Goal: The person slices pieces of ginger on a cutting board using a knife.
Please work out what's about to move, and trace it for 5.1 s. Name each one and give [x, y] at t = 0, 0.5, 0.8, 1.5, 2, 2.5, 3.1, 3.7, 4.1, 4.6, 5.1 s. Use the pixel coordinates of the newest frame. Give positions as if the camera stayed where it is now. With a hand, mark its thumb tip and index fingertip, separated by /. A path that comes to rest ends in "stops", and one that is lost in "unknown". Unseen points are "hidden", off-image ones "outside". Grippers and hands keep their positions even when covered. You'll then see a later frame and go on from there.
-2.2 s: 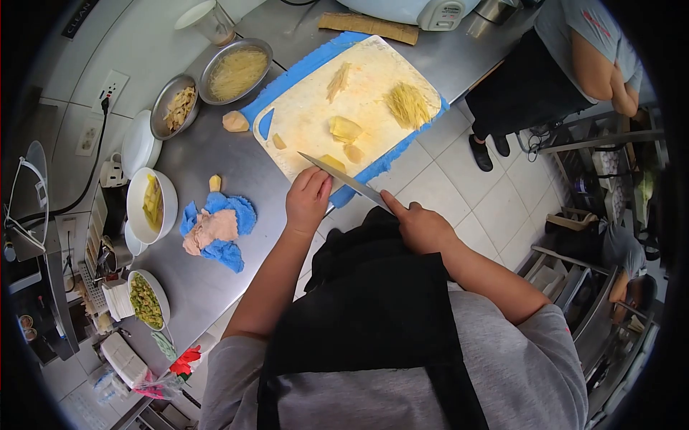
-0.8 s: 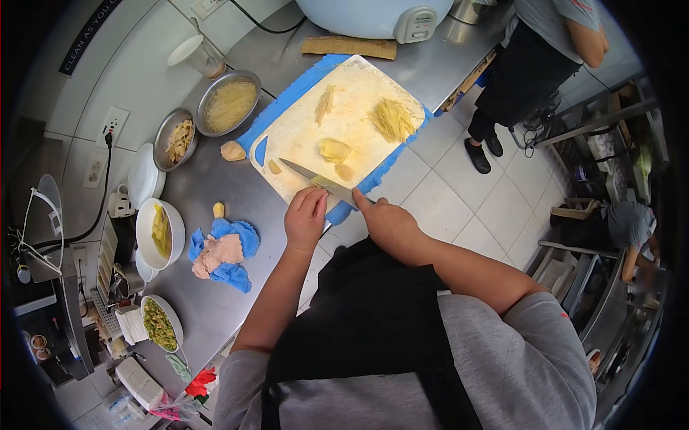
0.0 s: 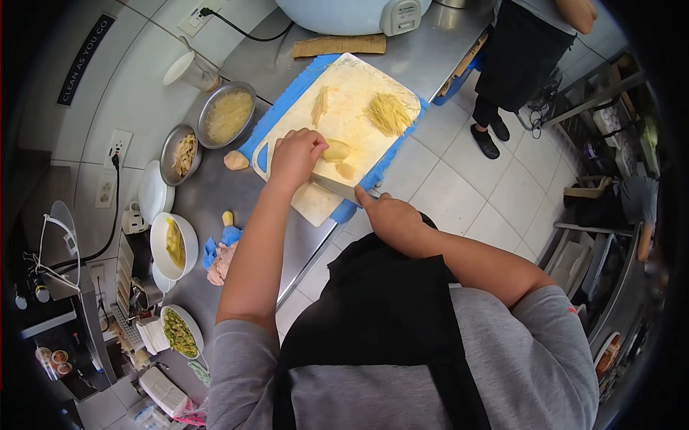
kitchen knife: [333, 186] [333, 185] [335, 189] [347, 199] [345, 198] [353, 198] [329, 185] [333, 187] [334, 188] [333, 186] [329, 182]
thin ginger slice: hidden hidden hidden hidden hidden hidden [326, 182] [326, 183] [325, 179] [335, 149] hidden
left hand: [324, 148]/[320, 146] [320, 189]/[317, 187] [328, 196]/[324, 191] [326, 198]/[322, 193] [324, 198]/[322, 193] [327, 196]/[324, 191] [326, 196]/[325, 191] [314, 184]/[314, 179] [319, 173]/[317, 171] [328, 139]/[327, 131] [331, 197]/[331, 190]
right hand: [380, 214]/[362, 189] [382, 213]/[361, 188] [388, 218]/[367, 194] [403, 232]/[381, 202] [403, 229]/[378, 202] [407, 229]/[385, 204] [383, 217]/[363, 189] [378, 213]/[371, 192] [377, 212]/[371, 192] [376, 212]/[372, 194] [378, 208]/[366, 195]

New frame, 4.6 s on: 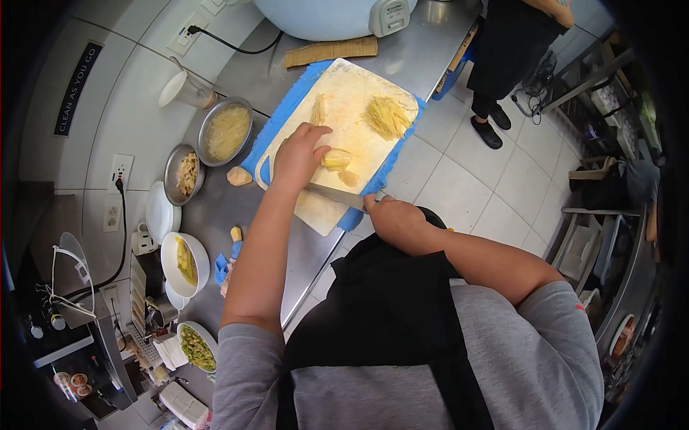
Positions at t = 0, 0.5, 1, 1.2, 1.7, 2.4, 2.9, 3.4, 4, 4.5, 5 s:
kitchen knife: [337, 195] [333, 192] [350, 206] [349, 206] [352, 205] [344, 200] [340, 196] [340, 195] [338, 195] [350, 207] [348, 204]
thin ginger slice: hidden hidden hidden hidden hidden hidden [325, 190] [336, 157] hidden hidden hidden
left hand: [328, 149]/[327, 140] [336, 206]/[335, 199] [335, 210]/[334, 203] [334, 210]/[334, 203] [334, 209]/[334, 203] [335, 208]/[335, 202] [320, 194]/[317, 186] [328, 156]/[324, 150] [333, 210]/[333, 202] stops
right hand: [382, 217]/[377, 199] [384, 213]/[371, 201] [408, 231]/[381, 208] [412, 233]/[380, 207] [409, 231]/[380, 206] [403, 226]/[375, 202] [393, 223]/[370, 197] [392, 224]/[371, 198] [392, 221]/[371, 198] [413, 234]/[382, 209] [410, 228]/[378, 205]

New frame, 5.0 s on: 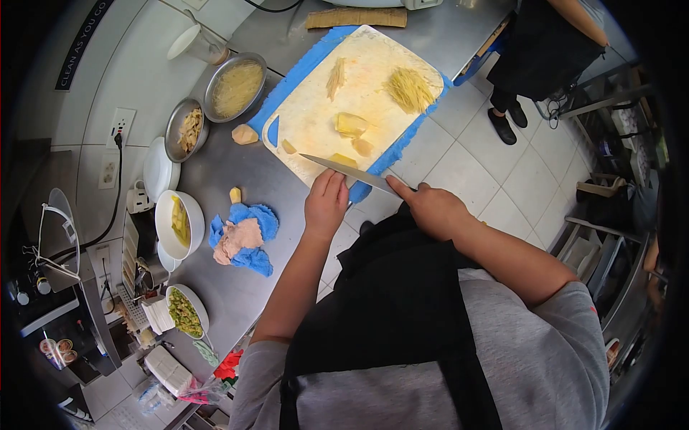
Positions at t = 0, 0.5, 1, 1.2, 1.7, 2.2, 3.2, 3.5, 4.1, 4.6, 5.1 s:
kitchen knife: [358, 174] [351, 169] [343, 162] [346, 162] [350, 165] [352, 165] [357, 170] [360, 169] [353, 167] [350, 164] [368, 181]
thin ginger slice: hidden hidden [341, 159] [341, 159] [342, 160] [345, 160] [354, 166] [357, 165] [353, 124] hidden hidden
left hand: [343, 182]/[342, 171] [343, 181]/[343, 170] [343, 181]/[344, 170] [337, 177]/[337, 166] [328, 160]/[329, 155] [334, 156]/[330, 149] [339, 168]/[341, 162] [341, 165]/[341, 161] [341, 115]/[340, 108] [340, 173]/[339, 167] [342, 179]/[340, 172]
right hand: [421, 208]/[391, 179] [410, 202]/[383, 175] [399, 195]/[379, 168] [399, 195]/[384, 169] [395, 195]/[384, 170] [396, 195]/[386, 173] [396, 196]/[390, 177] [400, 197]/[390, 176] [407, 202]/[384, 172] [405, 202]/[379, 172] [433, 223]/[404, 188]

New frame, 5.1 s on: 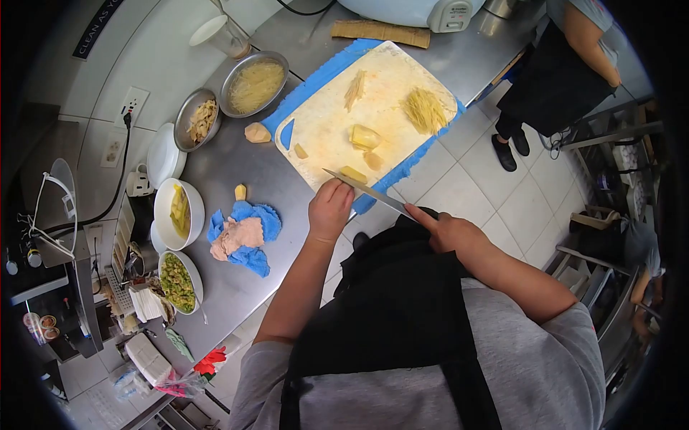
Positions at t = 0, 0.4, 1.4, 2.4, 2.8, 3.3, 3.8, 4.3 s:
kitchen knife: [376, 195] [376, 194] [380, 196] [359, 180] [357, 175] stops
left hand: [350, 190]/[350, 183] [350, 188]/[350, 181] [352, 189]/[350, 184] [350, 187]/[351, 182] [351, 187]/[352, 182] [337, 159]/[338, 155] [358, 128]/[355, 121] [352, 187]/[352, 181]
right hand: [434, 241]/[410, 205] [432, 240]/[408, 205] [435, 244]/[412, 208] [416, 224]/[392, 194] [411, 218]/[388, 188] [409, 217]/[384, 186] stops

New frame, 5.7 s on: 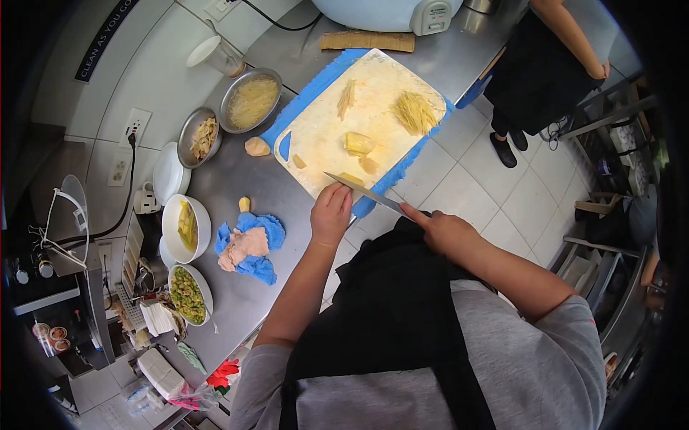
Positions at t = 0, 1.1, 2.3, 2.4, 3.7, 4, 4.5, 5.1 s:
kitchen knife: [375, 196] [355, 184] [353, 187] [364, 195] [362, 185] [354, 183] stops
left hand: [348, 194]/[348, 187] [343, 173]/[343, 167] [351, 197]/[351, 188] [351, 198]/[350, 190] [350, 197]/[351, 188] [341, 189]/[343, 177] [345, 173]/[345, 170] [337, 149]/[332, 142]
right hand: [427, 232]/[402, 205] [404, 216]/[380, 189] [411, 222]/[384, 193] [421, 233]/[394, 204] [416, 223]/[391, 196] [405, 217]/[381, 190] stops

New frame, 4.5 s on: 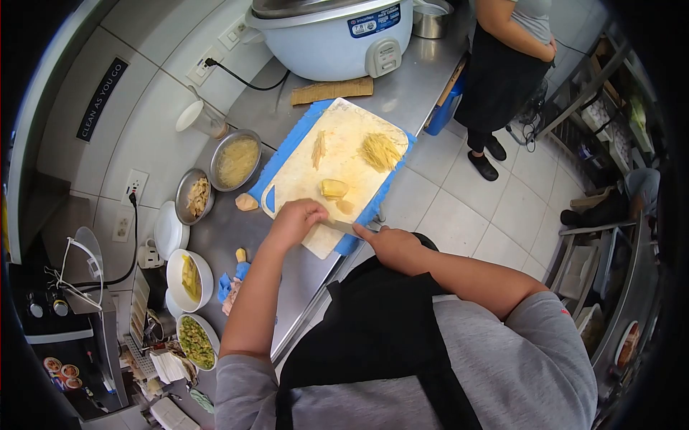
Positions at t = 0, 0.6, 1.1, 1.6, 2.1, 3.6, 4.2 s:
thin ginger slice: hidden hidden hidden hidden hidden [330, 222] [335, 187]
left hand: [325, 217]/[324, 214] [314, 196]/[308, 191] [332, 237]/[331, 229] unknown
right hand: [381, 247]/[358, 228] [382, 246]/[358, 227] [385, 248]/[360, 226] [399, 254]/[372, 233] [395, 253]/[367, 230] [380, 247]/[359, 225] [379, 247]/[358, 225]

